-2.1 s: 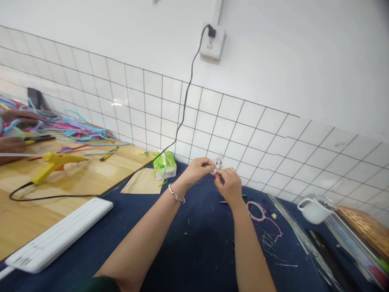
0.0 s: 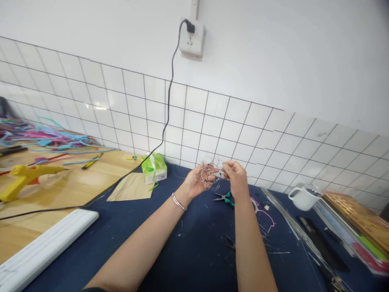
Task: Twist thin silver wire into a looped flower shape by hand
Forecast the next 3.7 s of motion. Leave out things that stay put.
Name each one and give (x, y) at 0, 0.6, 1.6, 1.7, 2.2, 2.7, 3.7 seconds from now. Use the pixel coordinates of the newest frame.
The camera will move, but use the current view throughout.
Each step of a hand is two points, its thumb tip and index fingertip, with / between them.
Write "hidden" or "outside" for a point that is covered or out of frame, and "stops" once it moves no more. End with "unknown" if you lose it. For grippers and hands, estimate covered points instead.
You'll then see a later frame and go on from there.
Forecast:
left hand: (207, 164)/(214, 167) (211, 174)/(211, 169) (212, 172)/(211, 170) (213, 173)/(212, 171) (213, 173)/(212, 172) (210, 171)/(209, 170) (209, 167)/(208, 165)
right hand: (227, 165)/(224, 165) (224, 168)/(222, 167) (220, 173)/(218, 164) (220, 173)/(217, 166) (220, 173)/(217, 170) (224, 170)/(221, 168) (209, 176)/(209, 168)

